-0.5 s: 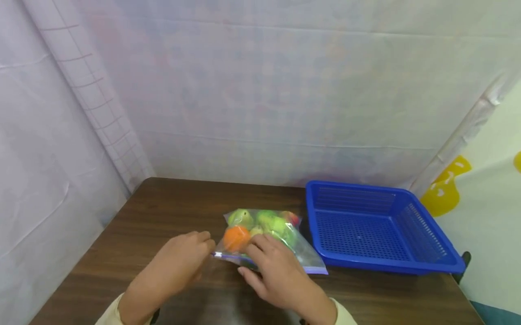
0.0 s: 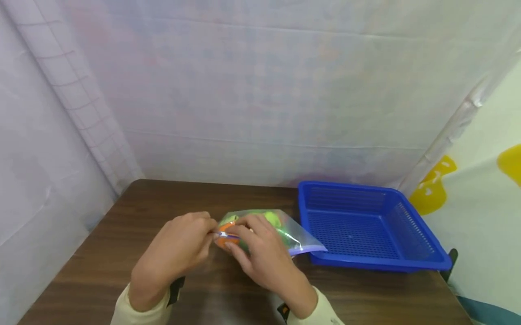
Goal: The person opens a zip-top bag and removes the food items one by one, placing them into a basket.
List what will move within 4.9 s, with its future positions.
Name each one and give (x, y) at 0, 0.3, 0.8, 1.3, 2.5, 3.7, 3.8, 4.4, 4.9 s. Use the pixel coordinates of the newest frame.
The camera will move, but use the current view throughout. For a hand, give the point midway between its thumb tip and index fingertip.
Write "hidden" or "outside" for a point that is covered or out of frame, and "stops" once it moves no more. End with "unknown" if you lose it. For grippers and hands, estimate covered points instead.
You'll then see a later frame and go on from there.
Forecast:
clear zip-top bag of produce with purple zipper: (267, 231) (269, 230) (268, 230) (261, 230) (250, 230) (247, 226) stops
dark green avocado: hidden hidden hidden hidden (243, 236) (243, 226) (242, 226) (241, 224) (241, 222)
left hand: (213, 236) (215, 237) (217, 235) (212, 227) (204, 221) (198, 208) (197, 207) stops
right hand: (225, 237) (222, 233) (228, 234) (235, 230) (246, 224) (267, 214) (269, 214) (286, 209) (302, 206)

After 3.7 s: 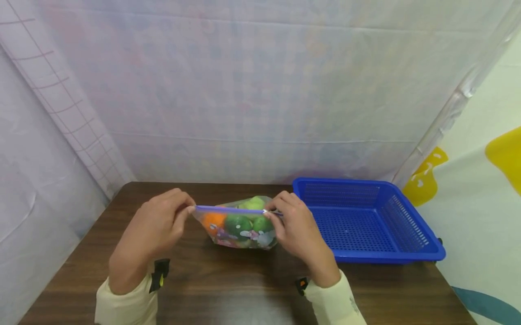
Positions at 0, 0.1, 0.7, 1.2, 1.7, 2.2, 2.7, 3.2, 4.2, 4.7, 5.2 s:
clear zip-top bag of produce with purple zipper: (243, 225) (242, 225) (244, 224) (245, 223) (244, 222) (248, 234) (253, 237) (253, 237) (252, 239) (256, 233) (257, 236)
dark green avocado: (238, 226) (237, 225) (236, 223) (236, 221) (236, 221) (246, 247) (252, 254) (248, 254) (250, 255) (245, 257) (245, 257)
dark green avocado: (263, 229) (264, 229) (262, 225) (261, 222) (261, 221) (265, 227) (267, 233) (267, 234) (264, 241) hidden hidden
left hand: (191, 209) (190, 208) (188, 208) (187, 209) (186, 211) (230, 240) (244, 249) (238, 242) (239, 207) (239, 212) (240, 216)
right hand: (263, 213) (265, 212) (281, 207) (297, 203) (299, 201) (291, 208) (292, 212) (296, 215) (261, 228) (236, 240) (241, 254)

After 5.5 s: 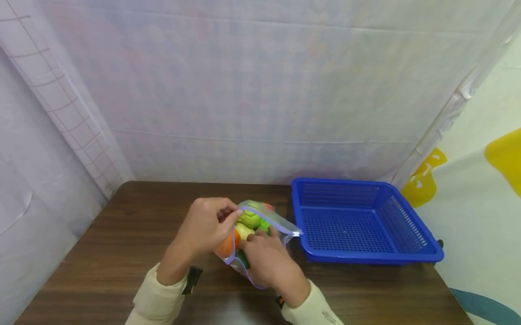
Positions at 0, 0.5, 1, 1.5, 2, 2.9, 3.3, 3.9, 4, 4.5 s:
dark green avocado: (243, 257) (241, 257) (239, 256) (239, 254) (242, 255) (253, 247) (263, 243) (284, 203) (286, 198) (297, 177)
right hand: (239, 259) (239, 256) (237, 256) (237, 254) (239, 255) (249, 248) (258, 240) (282, 205) (284, 200) (294, 180)

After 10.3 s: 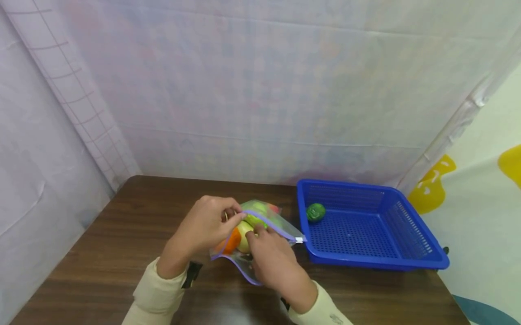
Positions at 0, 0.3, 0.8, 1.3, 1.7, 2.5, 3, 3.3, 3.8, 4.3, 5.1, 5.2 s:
dark green avocado: hidden hidden hidden hidden hidden (251, 252) (253, 254) (253, 254) (257, 254) (263, 248) (286, 218) (287, 213)
right hand: (249, 250) (252, 249) (254, 254) (258, 251) (258, 255) (256, 254) (253, 255) (251, 255) (253, 255) (258, 251) (281, 219) (283, 213)

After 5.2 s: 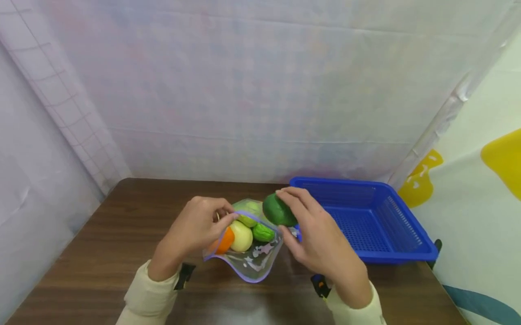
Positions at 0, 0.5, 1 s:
dark green avocado: (280, 209) (294, 192) (304, 196)
right hand: (276, 210) (287, 193) (299, 197)

